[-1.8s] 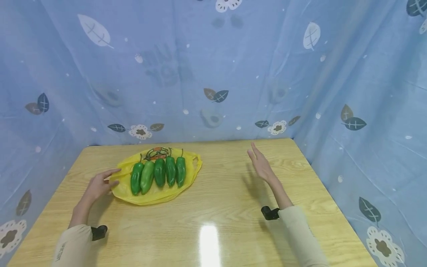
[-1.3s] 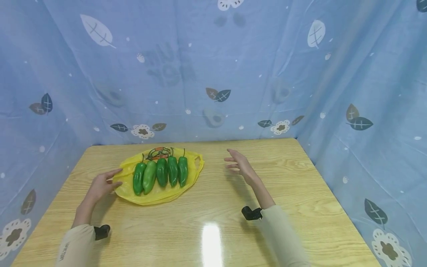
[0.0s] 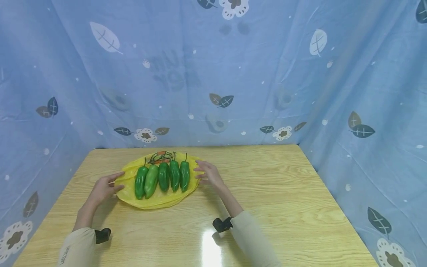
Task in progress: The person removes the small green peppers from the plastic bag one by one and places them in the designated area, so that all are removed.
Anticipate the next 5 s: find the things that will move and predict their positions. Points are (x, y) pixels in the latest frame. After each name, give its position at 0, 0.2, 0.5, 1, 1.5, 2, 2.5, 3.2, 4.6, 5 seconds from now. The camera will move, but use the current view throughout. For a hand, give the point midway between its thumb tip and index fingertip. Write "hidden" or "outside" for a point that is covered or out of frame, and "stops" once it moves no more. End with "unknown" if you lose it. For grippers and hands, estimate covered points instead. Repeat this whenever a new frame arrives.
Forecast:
dark green pepper: (185, 175) (185, 175) (185, 175) (185, 175) (185, 171) (185, 173) (185, 173) (183, 172) (186, 161) (193, 160)
right hand: (198, 162) (194, 163) (191, 165) (190, 167) (185, 172) (186, 178) (184, 179) (184, 177) (185, 170) (192, 169)

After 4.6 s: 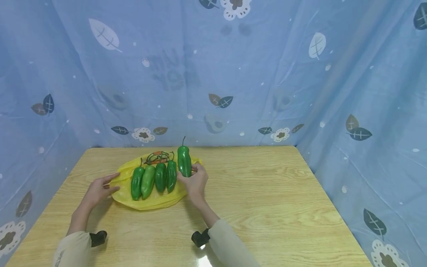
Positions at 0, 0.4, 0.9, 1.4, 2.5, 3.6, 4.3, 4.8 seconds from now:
dark green pepper: (185, 161) (191, 160) (204, 160) (215, 163) (215, 155) (214, 157) (212, 161) (212, 161)
right hand: (183, 170) (190, 169) (204, 169) (215, 173) (215, 163) (213, 165) (213, 170) (212, 170)

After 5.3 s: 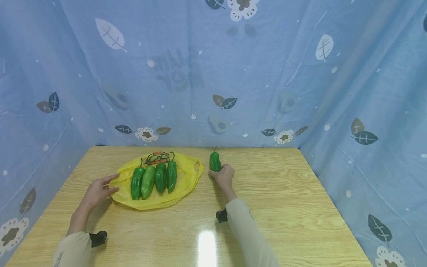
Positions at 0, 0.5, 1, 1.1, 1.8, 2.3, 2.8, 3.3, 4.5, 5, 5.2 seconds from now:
right hand: (215, 171) (215, 172) (219, 170) (223, 164) (232, 163) (233, 165) (229, 166) (221, 170) (190, 176) (179, 173) (176, 172)

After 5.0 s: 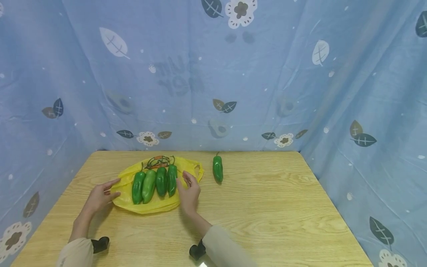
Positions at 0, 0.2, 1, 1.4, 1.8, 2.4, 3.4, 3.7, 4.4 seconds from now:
dark green pepper: (172, 179) (172, 179) (172, 176) (173, 175) (172, 177) (172, 178) (172, 176) (172, 175) (173, 171)
right hand: (180, 176) (177, 175) (169, 175) (172, 176) (170, 178) (171, 181) (172, 180) (169, 184) (172, 177)

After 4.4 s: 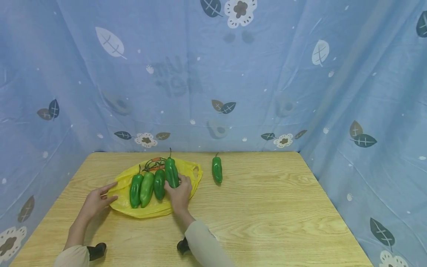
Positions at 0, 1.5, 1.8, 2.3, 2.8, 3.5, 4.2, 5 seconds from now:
dark green pepper: (171, 173) (193, 166) (203, 163) (217, 162) (228, 161) (233, 162) stops
right hand: (171, 179) (192, 174) (202, 171) (216, 170) (227, 169) (232, 170) stops

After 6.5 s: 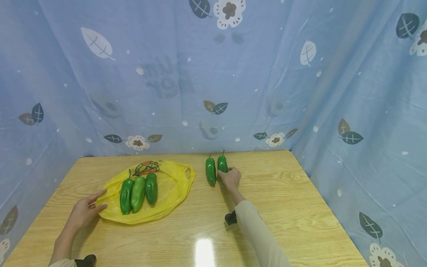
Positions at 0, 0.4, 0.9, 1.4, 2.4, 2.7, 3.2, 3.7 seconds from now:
right hand: (225, 171) (230, 167) (231, 166) (214, 170) (167, 182) (158, 187) (150, 191) (150, 193)

